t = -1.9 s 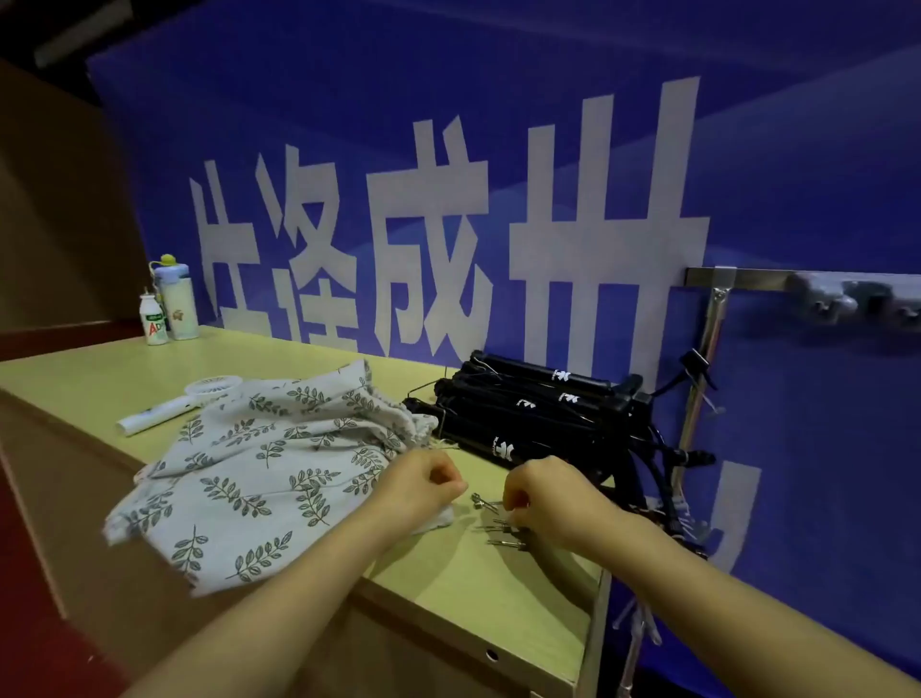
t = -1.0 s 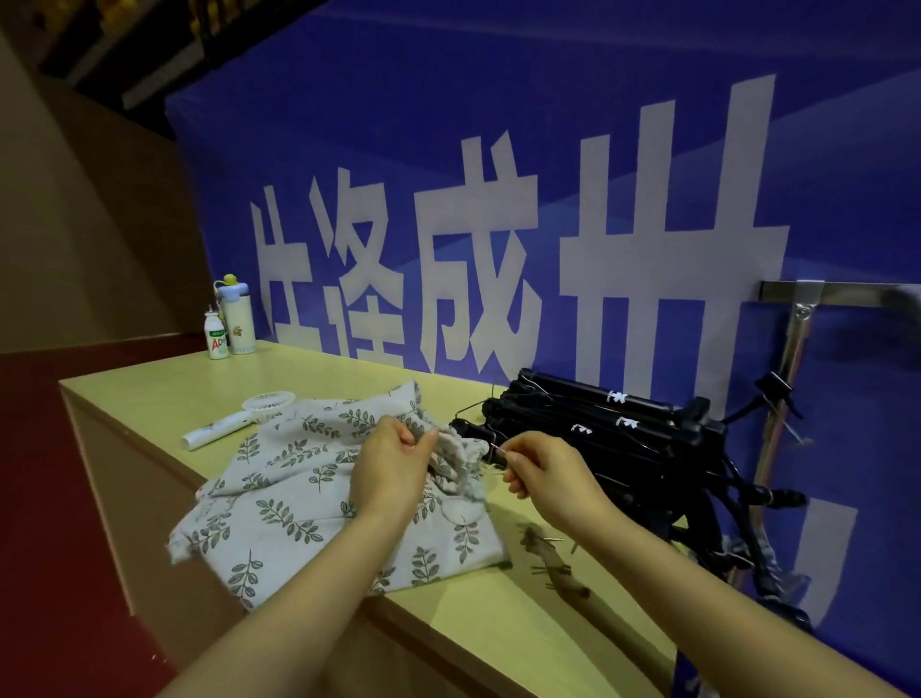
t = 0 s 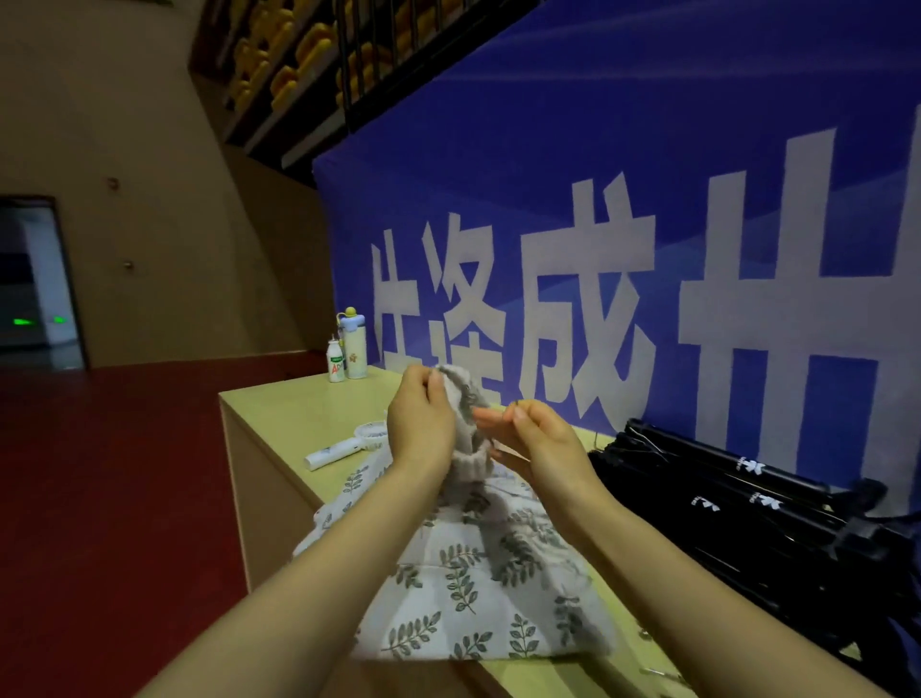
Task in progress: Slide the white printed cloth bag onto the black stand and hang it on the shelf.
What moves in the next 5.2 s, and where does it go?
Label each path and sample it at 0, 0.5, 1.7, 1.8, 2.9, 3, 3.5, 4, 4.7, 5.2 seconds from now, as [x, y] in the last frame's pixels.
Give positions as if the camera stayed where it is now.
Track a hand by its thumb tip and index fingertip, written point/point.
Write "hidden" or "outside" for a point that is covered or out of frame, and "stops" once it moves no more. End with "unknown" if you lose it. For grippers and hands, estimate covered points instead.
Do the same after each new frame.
white leaf-print drawstring bag: [424, 496] [215, 485] [364, 640] [365, 626] [469, 611] [472, 608] [479, 610] [484, 600] [474, 587] [427, 587]
black pump-shaped stand: [712, 535] [712, 535] [712, 535] [712, 535] [712, 535] [712, 535] [720, 524] [724, 523] [715, 461] [663, 407]
small metal inflation needle: [507, 407] [301, 405] hidden hidden hidden hidden hidden hidden hidden hidden
left hand: [430, 368]/[442, 384] [210, 227]/[202, 259] [378, 390]/[368, 413] [379, 392]/[366, 414] [512, 414]/[504, 432] [514, 418]/[507, 435] [520, 422]/[514, 439] [526, 426]/[519, 442] [500, 408]/[495, 427] [402, 375]/[399, 398]
right hand: [515, 405]/[491, 418] [304, 409]/[304, 441] [397, 517]/[386, 527] [422, 496]/[418, 511] [662, 545]/[672, 525] [676, 550]/[672, 532] [682, 525]/[687, 491] [708, 530]/[721, 507] [690, 459]/[711, 438] [671, 433]/[656, 359]

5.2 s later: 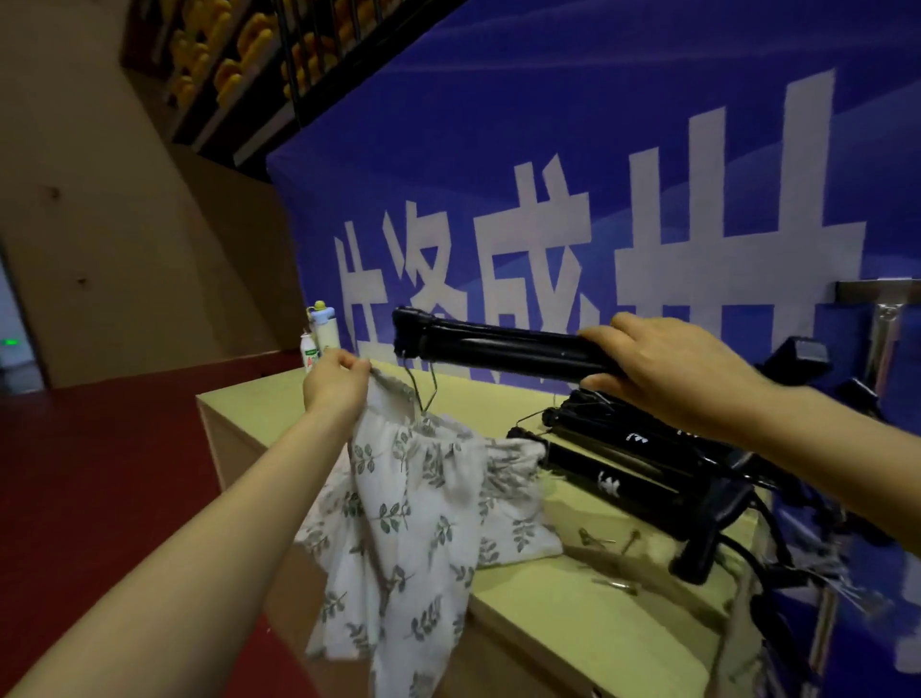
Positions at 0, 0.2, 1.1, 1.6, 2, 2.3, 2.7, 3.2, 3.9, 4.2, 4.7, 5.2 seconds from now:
white leaf-print drawstring bag: [400, 525] [372, 541] [317, 555] [325, 568] [369, 532] [359, 546] [357, 522] [385, 516] [495, 512] [711, 466] outside outside
black pump-shaped stand: [583, 357] [538, 380] [502, 396] [491, 376] [455, 377] [434, 335] [349, 326] [329, 393] [451, 331] [636, 253] outside outside
left hand: [364, 352]/[362, 371] [317, 359]/[321, 363] [339, 368]/[328, 382] [353, 361]/[342, 379] [419, 348]/[413, 380] [437, 386]/[430, 346] [374, 344]/[362, 329] [339, 341]/[345, 343] [457, 215]/[493, 268] [638, 105]/[690, 164] outside outside
right hand: [574, 371]/[564, 316] [550, 407]/[533, 342] [507, 407]/[482, 349] [487, 395]/[466, 341] [457, 389]/[437, 360] [447, 346]/[425, 319] [439, 405]/[431, 427] [441, 388]/[427, 361] [462, 321]/[467, 334] [794, 152]/[766, 195] outside outside

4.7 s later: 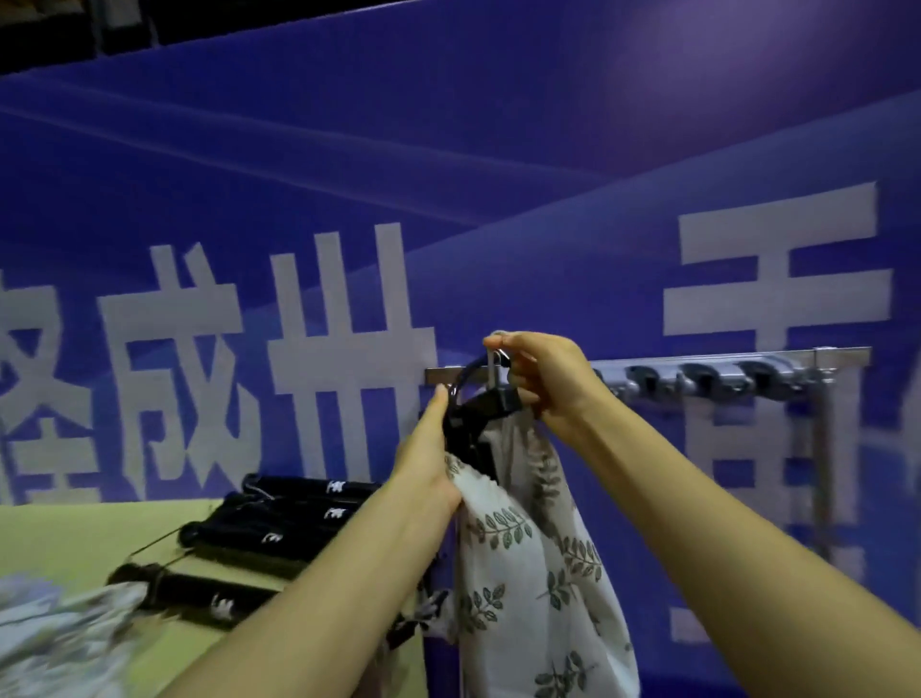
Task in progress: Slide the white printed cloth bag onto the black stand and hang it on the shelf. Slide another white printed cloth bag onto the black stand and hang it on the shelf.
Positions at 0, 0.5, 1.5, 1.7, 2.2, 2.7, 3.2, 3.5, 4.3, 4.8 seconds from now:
white leaf-print drawstring bag: [540, 576] [536, 534] [521, 559] [516, 576] [489, 574] stops
white leaf-print drawstring bag: [58, 648] [58, 648] [58, 648] [58, 648] [58, 648] [58, 648] [58, 648] [58, 648] outside outside
black pump-shaped stand: [475, 453] [490, 473] [515, 515] [506, 520] [508, 546] stops
small metal inflation needle: [205, 686] [205, 686] [205, 686] [205, 686] [205, 686] [205, 686] [200, 675] [186, 683] [140, 615] outside
left hand: [453, 381]/[476, 407] [478, 435]/[483, 447] [496, 473]/[504, 488] [495, 474]/[508, 475] [395, 479]/[403, 488] [149, 649]/[151, 658] [178, 644]/[183, 651] [103, 626]/[93, 646] [118, 605]/[93, 604] outside
right hand: [498, 345]/[487, 342] [513, 375]/[512, 388] [518, 403]/[511, 393] [508, 424]/[506, 416] [402, 453]/[397, 453] [217, 632]/[213, 626] [221, 645]/[220, 644] [214, 647]/[214, 648] [166, 621]/[160, 621] [44, 577]/[30, 584]

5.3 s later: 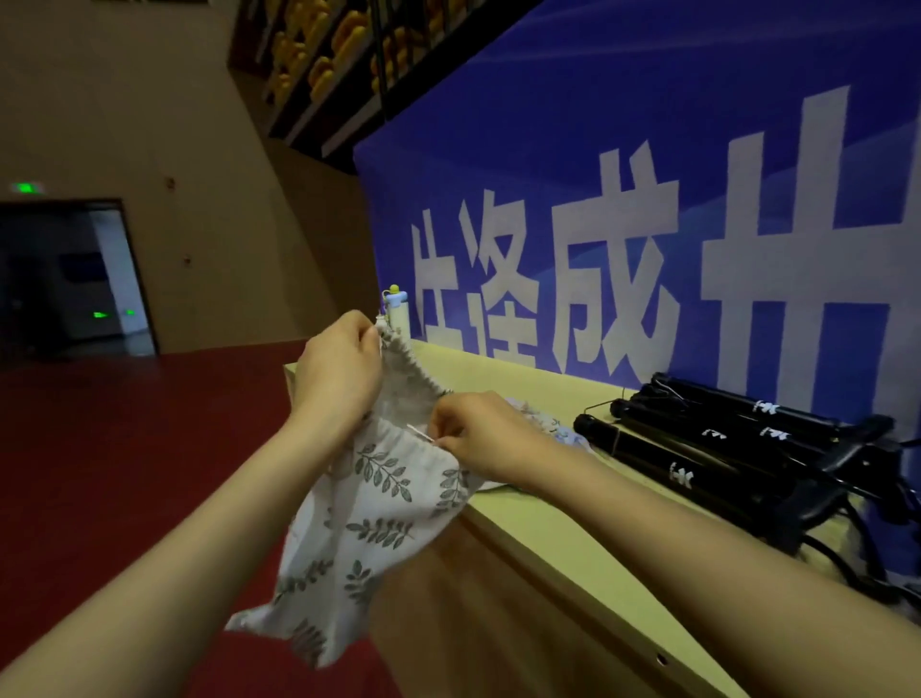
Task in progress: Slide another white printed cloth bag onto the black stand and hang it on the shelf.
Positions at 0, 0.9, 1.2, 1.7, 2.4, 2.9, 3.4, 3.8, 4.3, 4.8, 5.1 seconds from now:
white leaf-print drawstring bag: [367, 504] [519, 510] [514, 513] [497, 513] [411, 498] [494, 533] [505, 533] [530, 512] [521, 488] [848, 395] outside
black pump-shaped stand: [682, 475] [680, 469] [682, 463] [667, 376] [568, 380] [529, 391] [486, 383] [509, 422] [535, 427] outside outside
left hand: [367, 320]/[372, 336] [524, 371]/[526, 385] [515, 376]/[518, 388] [464, 370]/[468, 390] [462, 345]/[462, 365] [498, 367]/[501, 392] [463, 381]/[480, 387] [479, 373]/[490, 397] [489, 335]/[506, 350] outside outside
right hand: [437, 434]/[434, 432] [670, 472]/[687, 464] [670, 464]/[690, 469] [669, 390]/[674, 363] [581, 399]/[568, 364] [528, 363]/[518, 370] [549, 414]/[568, 440] [553, 354]/[539, 366] [582, 289]/[578, 298] outside outside

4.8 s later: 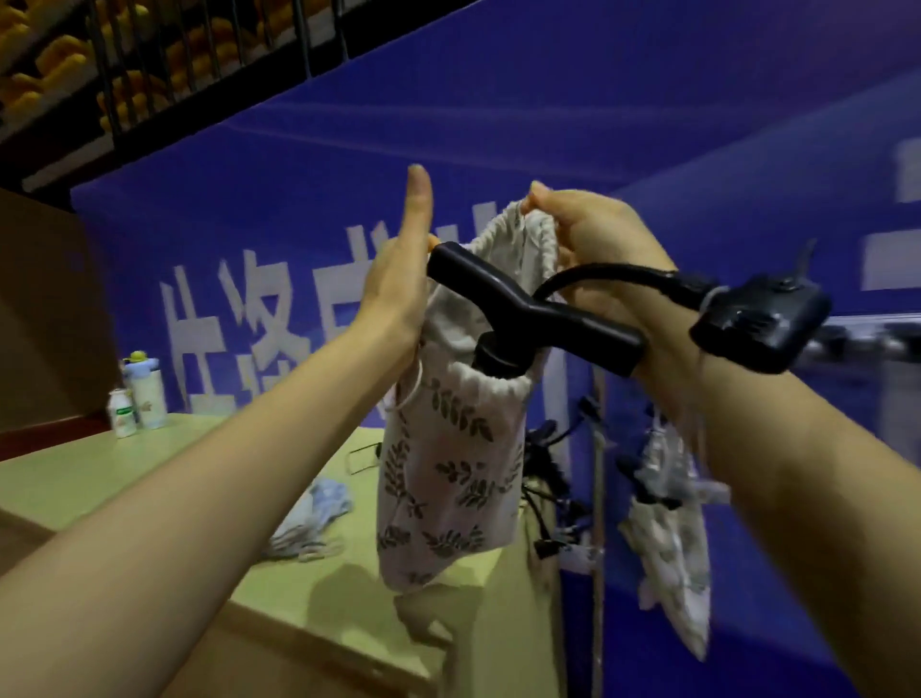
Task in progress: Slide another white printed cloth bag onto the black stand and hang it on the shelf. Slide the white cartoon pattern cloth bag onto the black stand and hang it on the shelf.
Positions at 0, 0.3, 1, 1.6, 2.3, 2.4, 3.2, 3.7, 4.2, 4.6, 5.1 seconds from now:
white leaf-print drawstring bag: [458, 417] [654, 445] [707, 475] [751, 477] [727, 519] [731, 529] [722, 518] [722, 518] [722, 518] hidden hidden
white cartoon-print drawstring bag: [295, 533] [295, 533] [295, 533] [295, 533] [295, 533] [295, 533] [295, 533] [295, 533] [295, 533] [191, 512] [190, 514]
black pump-shaped stand: [497, 367] [709, 381] [735, 441] [778, 465] [756, 481] [760, 493] [692, 491] [692, 491] hidden hidden hidden
small metal inflation needle: [401, 566] [401, 566] [401, 566] [401, 566] [401, 566] [401, 566] [401, 566] [401, 566] [399, 557] [365, 497] [331, 492]
left hand: [415, 160]/[431, 262] [630, 240]/[650, 289] [667, 355]/[694, 380] [696, 385]/[728, 411] [684, 395]/[710, 413] [686, 401]/[710, 423] [515, 408]/[522, 430] [383, 526]/[366, 538] [362, 497]/[349, 511] [307, 516]/[287, 508] [260, 529]/[260, 537]
right hand: [518, 191]/[513, 212] [685, 196]/[690, 227] [734, 314]/[738, 329] [714, 325]/[719, 344] [729, 348]/[731, 362] [731, 352]/[737, 367] [524, 409]/[530, 417] [404, 558]/[414, 549] [394, 556]/[405, 558] [363, 499]/[367, 506] [333, 496]/[331, 507]

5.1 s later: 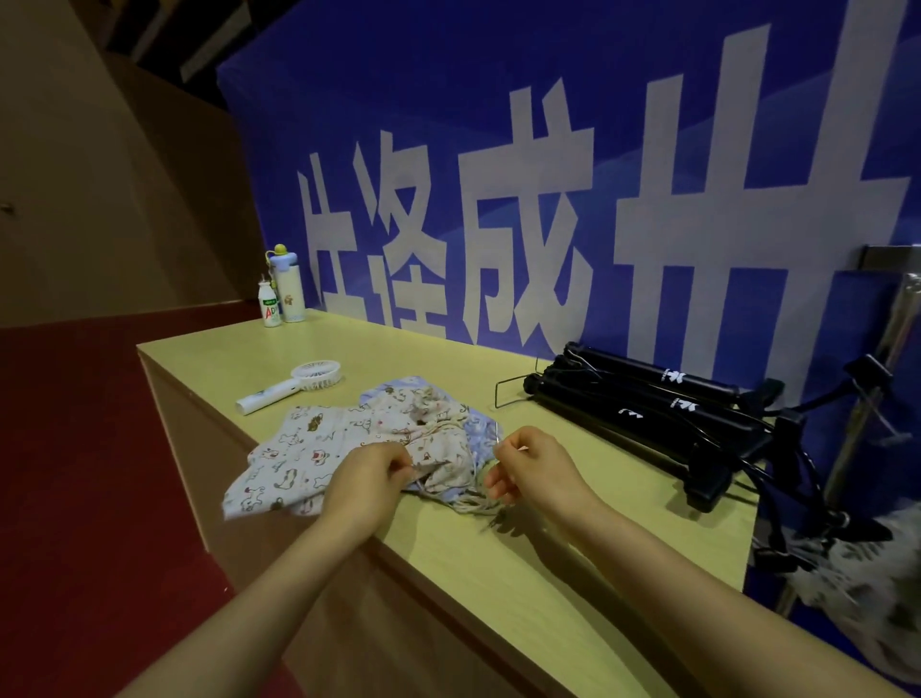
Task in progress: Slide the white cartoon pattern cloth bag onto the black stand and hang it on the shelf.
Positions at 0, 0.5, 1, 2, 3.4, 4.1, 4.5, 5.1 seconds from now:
white cartoon-print drawstring bag: [345, 449] [343, 446] [340, 454] [306, 396] [315, 505] [399, 514] [399, 521] [386, 521]
black pump-shaped stand: [630, 414] [630, 414] [630, 414] [630, 414] [630, 414] [624, 417] [622, 422] [607, 381]
small metal inflation needle: [498, 439] hidden hidden [280, 401] hidden hidden hidden hidden
left hand: [410, 462]/[409, 472] [374, 419]/[378, 429] [432, 387]/[426, 411] [198, 309]/[212, 324] [283, 311]/[293, 336] [440, 335]/[442, 355] [440, 345]/[441, 362] [415, 349]/[416, 365]
right hand: [499, 443]/[497, 458] [460, 442]/[445, 444] [474, 451]/[467, 455] [277, 401]/[290, 425] [325, 428]/[345, 455] [625, 424]/[622, 405] [606, 426]/[619, 403] [590, 384]/[605, 364]

